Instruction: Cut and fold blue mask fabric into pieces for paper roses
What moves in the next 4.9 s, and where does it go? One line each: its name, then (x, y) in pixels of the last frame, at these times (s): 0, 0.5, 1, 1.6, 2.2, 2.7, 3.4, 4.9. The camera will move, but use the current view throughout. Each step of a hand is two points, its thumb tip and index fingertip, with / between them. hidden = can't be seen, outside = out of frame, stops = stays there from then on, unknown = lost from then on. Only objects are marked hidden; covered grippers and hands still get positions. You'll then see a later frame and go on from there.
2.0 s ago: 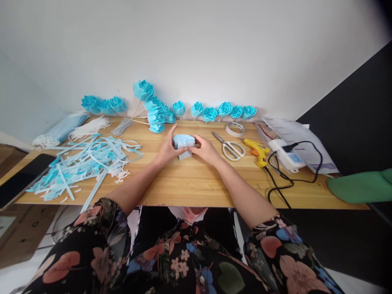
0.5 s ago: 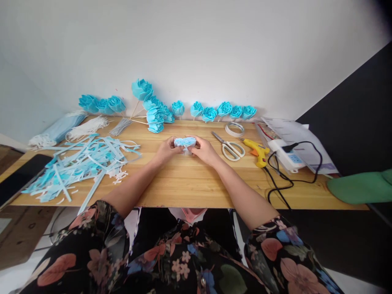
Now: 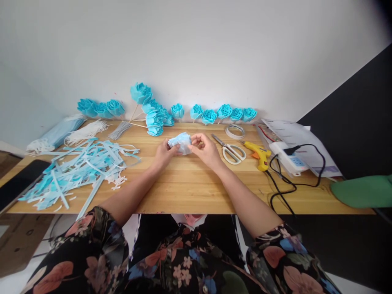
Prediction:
stack of blue mask fabric pieces: (180, 142) (182, 141) (181, 141) (181, 140) (184, 142) (181, 141) (180, 141) (183, 149)
left hand: (183, 144)/(176, 144) (185, 146)/(181, 140) (184, 145)/(184, 141) (183, 145)/(184, 143) (176, 137)/(186, 140) (183, 145)/(185, 141) (184, 146)/(185, 142) (183, 147)/(183, 145)

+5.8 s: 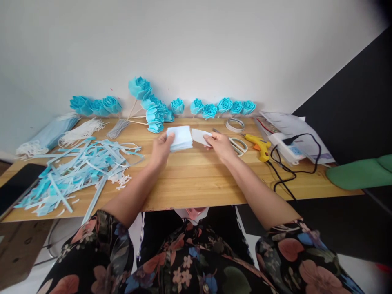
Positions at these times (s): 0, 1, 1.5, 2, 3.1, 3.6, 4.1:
stack of blue mask fabric pieces: (179, 138) (187, 144) (189, 146) (174, 135) (191, 147) (190, 147) (172, 133)
pale blue fabric piece: (201, 136) (197, 156) (197, 156) (197, 156) hidden hidden hidden
pale blue fabric piece: hidden hidden hidden (198, 148) (198, 158) (198, 158) hidden
left hand: (178, 133)/(178, 134) (186, 138)/(186, 140) (187, 139)/(186, 142) (171, 130)/(172, 131) (190, 141)/(188, 144) (190, 141)/(188, 143) (169, 127)/(171, 128)
right hand: (201, 136)/(203, 141) (205, 139)/(202, 141) (197, 140)/(204, 149) (205, 145)/(203, 135) (198, 141)/(205, 149) (198, 144)/(203, 150) (201, 147)/(198, 140)

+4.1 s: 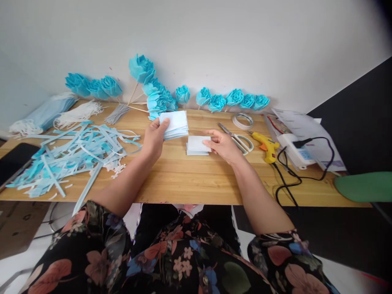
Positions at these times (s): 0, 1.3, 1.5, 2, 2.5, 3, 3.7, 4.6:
stack of blue mask fabric pieces: (174, 124) (189, 138) (175, 126) (176, 128) (189, 138) (191, 140) (174, 125) (194, 141)
pale blue fabric piece: hidden (197, 138) (205, 133) (196, 147) (199, 151) hidden hidden hidden
left hand: (171, 117)/(173, 118) (188, 130)/(185, 134) (173, 120)/(174, 121) (174, 120)/(174, 122) (189, 130)/(186, 134) (189, 132)/(186, 137) (170, 119)/(171, 119) (193, 135)/(191, 136)
right hand: (204, 142)/(202, 134) (202, 137)/(207, 143) (207, 134)/(205, 129) (200, 147)/(198, 138) (202, 134)/(204, 142) (201, 138)/(206, 146) (200, 143)/(198, 136) (198, 138)/(207, 146)

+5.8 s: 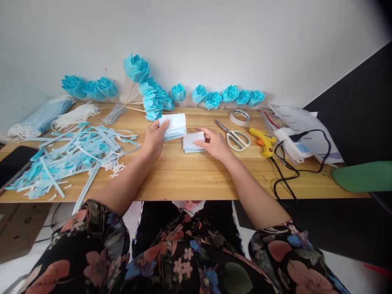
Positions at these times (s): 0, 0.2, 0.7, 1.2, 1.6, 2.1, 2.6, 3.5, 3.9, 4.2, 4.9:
stack of blue mask fabric pieces: (173, 126) (173, 126) (174, 127) (181, 137) (179, 133) (184, 140) (188, 137) (166, 121) (176, 128) (182, 134) (177, 130)
left hand: (171, 119)/(172, 120) (171, 119)/(172, 120) (173, 120)/(175, 121) (182, 129)/(185, 131) (179, 126)/(181, 128) (185, 132)/(186, 135) (186, 128)/(186, 130) (162, 113)/(163, 113) (175, 122)/(178, 120) (180, 126)/(184, 124) (177, 122)/(177, 126)
right hand: (195, 142)/(194, 131) (197, 139)/(196, 131) (194, 140)/(194, 127) (204, 130)/(206, 142) (206, 129)/(207, 141) (201, 133)/(201, 144) (196, 132)/(199, 144) (197, 136)/(198, 125) (194, 143)/(194, 129) (201, 133)/(200, 129) (209, 124)/(208, 135)

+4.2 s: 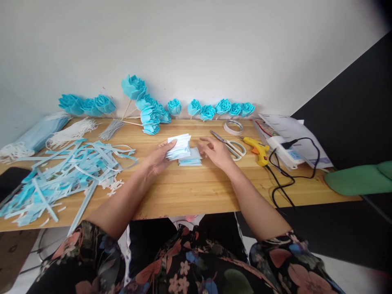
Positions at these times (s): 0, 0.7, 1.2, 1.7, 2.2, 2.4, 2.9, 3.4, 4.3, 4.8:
stack of blue mask fabric pieces: (179, 147) (174, 145) (186, 149) (168, 138) (162, 137) (165, 137) (190, 152) (190, 155) (163, 136) (166, 137)
pale blue fabric piece: hidden hidden (190, 148) (197, 138) (188, 152) (188, 150) (190, 163) (190, 163) hidden hidden
pale blue fabric piece: hidden hidden hidden hidden hidden hidden (190, 141) (201, 140) (187, 153) (186, 155)
left hand: (177, 140)/(180, 138) (174, 137)/(174, 140) (184, 144)/(183, 139) (170, 133)/(168, 132) (161, 131)/(161, 129) (163, 132)/(163, 130) (191, 152)/(194, 149) (189, 152)/(192, 150) (162, 129)/(163, 128) (165, 130)/(165, 130)
right hand: (198, 145)/(197, 141) (205, 137)/(204, 147) (188, 148)/(198, 153) (198, 139)/(204, 144) (189, 150)/(189, 148) (190, 151)/(188, 144) (190, 147)/(188, 138) (205, 137)/(202, 141) (192, 151)/(188, 144) (191, 154)/(187, 147)

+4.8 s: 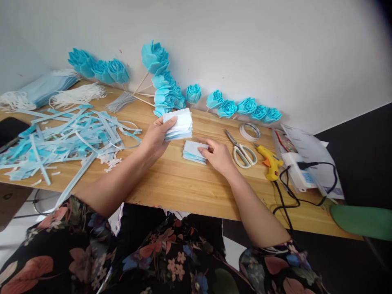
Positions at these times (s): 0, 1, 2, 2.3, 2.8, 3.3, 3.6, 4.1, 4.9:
stack of blue mask fabric pieces: (178, 124) (179, 126) (194, 143) (186, 134) (178, 124) (182, 127) (192, 142) (187, 135) (179, 126)
pale blue fabric piece: hidden hidden (197, 144) (206, 138) (197, 145) (195, 150) hidden hidden hidden
left hand: (179, 117)/(179, 117) (181, 119)/(181, 119) (197, 138)/(193, 139) (189, 128)/(187, 128) (178, 117)/(178, 116) (182, 121)/(182, 121) (195, 134)/(194, 135) (189, 129)/(188, 129) (179, 119)/(179, 118)
right hand: (199, 149)/(197, 140) (197, 149)/(190, 147) (202, 142)/(206, 150) (211, 137)/(209, 140) (201, 146)/(200, 139) (200, 146)/(200, 136) (203, 140)/(206, 149) (207, 139)/(205, 137) (202, 142)/(202, 133)

